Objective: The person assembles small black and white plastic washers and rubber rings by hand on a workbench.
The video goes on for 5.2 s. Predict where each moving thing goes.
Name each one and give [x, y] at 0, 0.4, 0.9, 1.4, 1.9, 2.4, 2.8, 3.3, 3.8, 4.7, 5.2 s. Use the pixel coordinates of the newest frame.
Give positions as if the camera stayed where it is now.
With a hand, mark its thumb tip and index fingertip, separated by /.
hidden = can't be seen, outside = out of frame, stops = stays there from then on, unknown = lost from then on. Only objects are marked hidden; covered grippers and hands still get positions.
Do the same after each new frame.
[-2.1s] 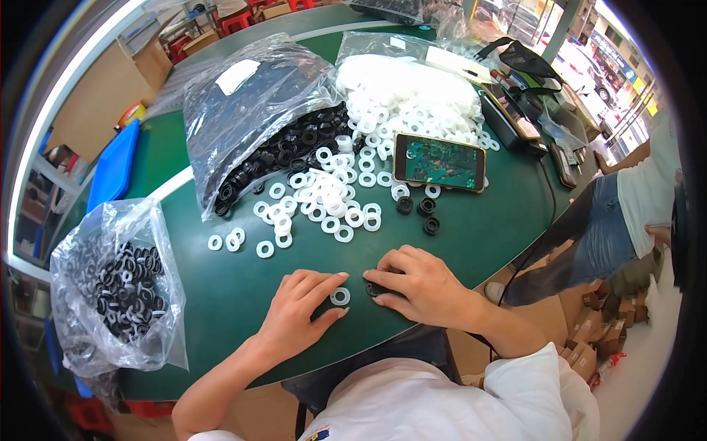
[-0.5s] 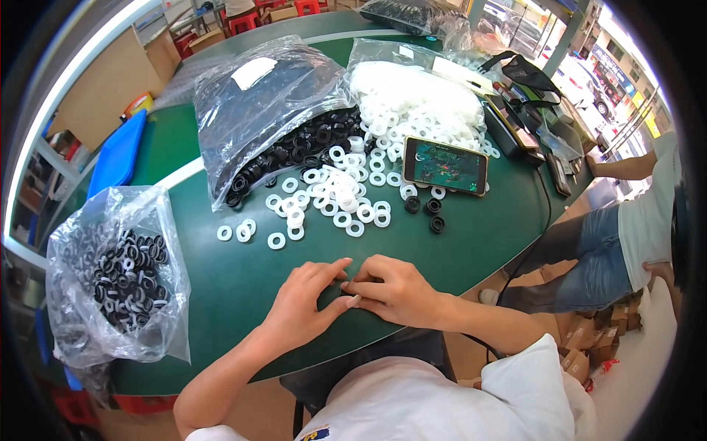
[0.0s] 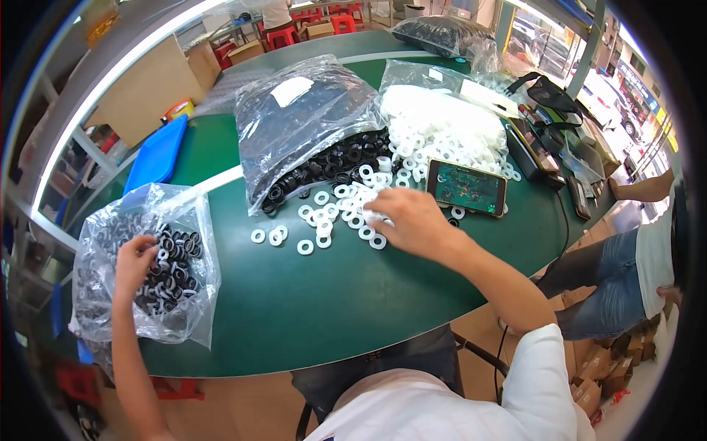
white plastic washer: [281, 232] [281, 232] [276, 237] [309, 268] [348, 301] [357, 300] [358, 301] [358, 301] hidden hidden hidden
black rubber ring: hidden hidden hidden [381, 281] [380, 284] [385, 279] [385, 285] [371, 293] [355, 302] [343, 300] hidden
left hand: [155, 251]/[155, 244] [159, 242]/[154, 227] [278, 250]/[281, 219] [344, 313]/[359, 282] [342, 317]/[354, 285] [347, 316]/[359, 282] [353, 314]/[364, 278] [352, 316]/[363, 279] [350, 321]/[355, 267] [344, 313]/[355, 272] [160, 249]/[159, 240]
right hand: [373, 226]/[368, 212] [358, 167]/[357, 162] [355, 195]/[348, 187] [386, 296]/[383, 264] [375, 297]/[383, 273] [386, 291]/[383, 266] [387, 295]/[386, 272] [399, 294]/[375, 279] [360, 311]/[359, 299] [353, 320]/[348, 304] [445, 255]/[458, 222]

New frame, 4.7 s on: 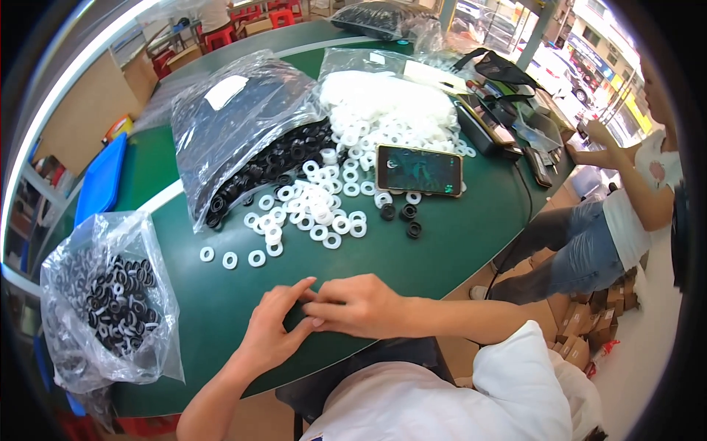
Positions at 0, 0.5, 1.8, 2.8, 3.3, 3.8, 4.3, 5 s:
black rubber ring: [413, 230] [413, 230] [396, 250] [378, 276] [371, 283] [343, 300] [317, 307] hidden
left hand: [310, 320]/[314, 276] [115, 282]/[113, 272] [243, 196]/[249, 172] [343, 307]/[351, 266] [338, 316]/[344, 271] [338, 323]/[338, 267] [335, 311]/[336, 281] [91, 278]/[85, 272]
right hand: [321, 326]/[312, 312] [406, 242]/[415, 207] [393, 261]/[389, 229] [381, 284]/[373, 266] [379, 294]/[370, 276] [347, 309]/[347, 296] [333, 321]/[324, 301] [403, 225]/[401, 208]

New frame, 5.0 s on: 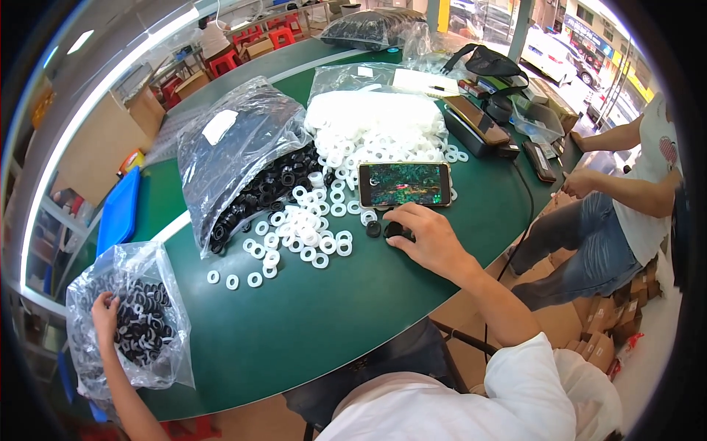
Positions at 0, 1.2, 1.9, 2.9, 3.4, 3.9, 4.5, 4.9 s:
white plastic washer: [254, 279] [306, 303] [317, 311] hidden hidden hidden hidden hidden
black rubber ring: [394, 230] [377, 290] [370, 293] [319, 315] [295, 317] hidden hidden hidden
white plastic washer: [270, 271] [270, 271] [270, 271] [270, 271] [270, 271] [270, 271] [266, 273] [273, 290]
black rubber ring: [392, 229] [392, 229] [392, 229] [392, 229] [392, 229] [392, 229] [358, 275] [356, 290]
left hand: [115, 300]/[109, 295] [304, 296]/[309, 278] [320, 326]/[320, 293] [318, 333]/[314, 284] [313, 324]/[311, 289] [119, 309]/[111, 295] [273, 277]/[260, 249] [271, 295]/[274, 277]
right hand: [392, 241]/[389, 224] [382, 302]/[373, 282] [372, 303]/[369, 285] [326, 323]/[321, 309] [314, 333]/[301, 314] [396, 243]/[397, 222] [373, 283]/[370, 261] [361, 299]/[355, 283]

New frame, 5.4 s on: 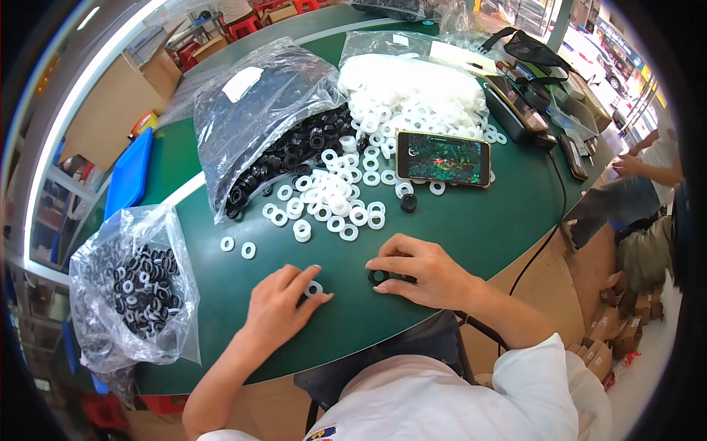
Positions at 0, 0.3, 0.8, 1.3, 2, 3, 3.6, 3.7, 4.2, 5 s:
white plastic washer: [314, 290] [320, 293] [332, 298] hidden hidden hidden hidden hidden hidden hidden
black rubber ring: [378, 277] [365, 288] [337, 298] [328, 298] hidden hidden hidden hidden hidden hidden
white plastic washer: [302, 228] [302, 228] [302, 228] [302, 228] [302, 228] [362, 289] [364, 286] hidden hidden hidden
black rubber ring: [408, 203] [408, 203] [408, 203] [408, 203] [409, 209] [416, 253] [368, 286] [368, 287] [362, 279] hidden
left hand: [322, 298]/[316, 269] [321, 307]/[323, 267] [337, 319]/[333, 265] [336, 310]/[337, 267] [120, 274]/[116, 267] [367, 298]/[363, 268] [365, 305]/[365, 251] [365, 306]/[365, 252] [369, 299]/[369, 251] [118, 274]/[111, 269]
right hand: [383, 290]/[370, 267] [371, 298]/[363, 279] [347, 305]/[337, 292] [342, 315]/[335, 301] [402, 219]/[412, 203] [409, 266]/[406, 232] [377, 297]/[368, 282] [375, 297]/[367, 283] [374, 300]/[365, 285] [342, 148]/[339, 150]

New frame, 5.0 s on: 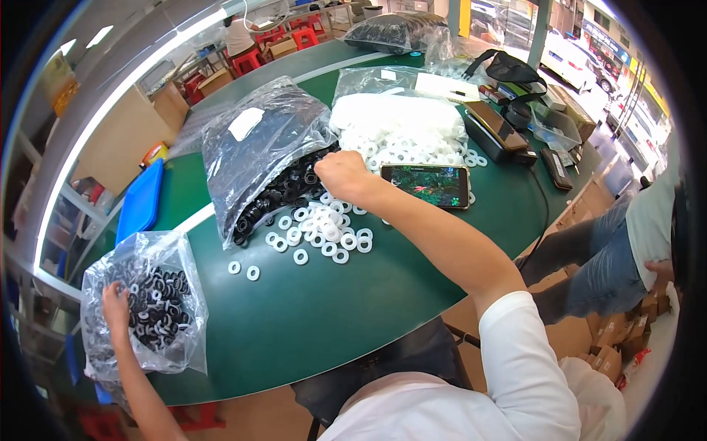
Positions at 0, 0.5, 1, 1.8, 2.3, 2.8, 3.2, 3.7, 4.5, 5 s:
white plastic washer: [300, 257] [299, 259] [330, 283] [344, 306] hidden hidden hidden hidden hidden hidden
black rubber ring: hidden hidden [382, 292] [358, 304] [346, 309] [341, 304] [286, 306] hidden hidden hidden
white plastic washer: [253, 272] [253, 272] [253, 272] [253, 272] [253, 272] [253, 272] [253, 272] [253, 272] [311, 301] [328, 311]
left hand: [127, 293]/[120, 288] [305, 266]/[300, 244] [323, 291]/[329, 269] [345, 323]/[350, 281] [341, 328]/[341, 280] [340, 327]/[339, 279] [294, 313]/[299, 291] [142, 291]/[137, 284] [310, 309]/[313, 287] [335, 323]/[337, 292]
right hand: [334, 181]/[332, 182] [352, 267]/[337, 258] [389, 292]/[377, 275] [361, 312]/[356, 296] [352, 322]/[348, 309] [351, 321]/[346, 307] [336, 310]/[309, 289] [354, 170]/[347, 172] [372, 288]/[363, 280] [376, 307]/[365, 289]

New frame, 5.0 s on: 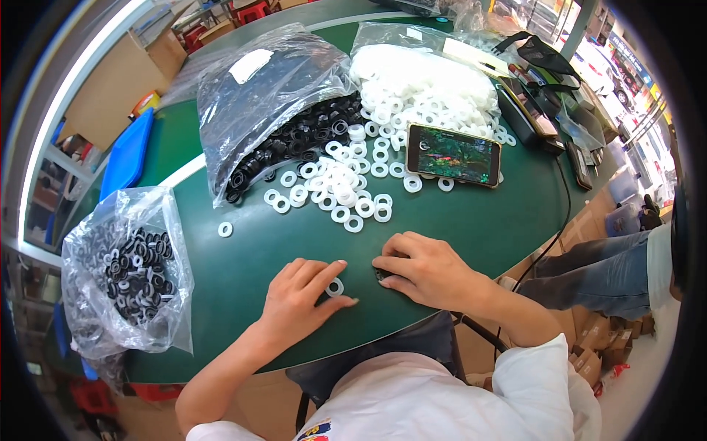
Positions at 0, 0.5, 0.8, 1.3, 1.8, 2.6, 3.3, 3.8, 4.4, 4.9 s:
black rubber ring: [382, 275] [349, 287] [341, 288] [319, 290] hidden hidden hidden hidden hidden hidden
white plastic washer: [225, 229] [225, 229] [225, 229] [225, 229] [225, 229] [245, 236] [317, 262] [339, 286] hidden hidden
black rubber ring: hidden hidden hidden hidden hidden [384, 263] [383, 270] [347, 284] [342, 287] hidden
left hand: [339, 299]/[345, 265] [341, 306]/[344, 257] [341, 310]/[340, 253] [336, 298]/[339, 258] [114, 253]/[110, 248] [245, 232]/[241, 213] [307, 258]/[315, 237] [342, 302]/[340, 250] [341, 309]/[339, 258] [321, 295]/[321, 259]
right hand: [387, 285]/[376, 263] [356, 300]/[348, 280] [347, 298]/[342, 283] [337, 303]/[318, 284] [344, 134]/[333, 128] [386, 281]/[388, 252] [386, 281]/[379, 264] [355, 293]/[347, 277] [350, 295]/[348, 284] [324, 306]/[302, 284]

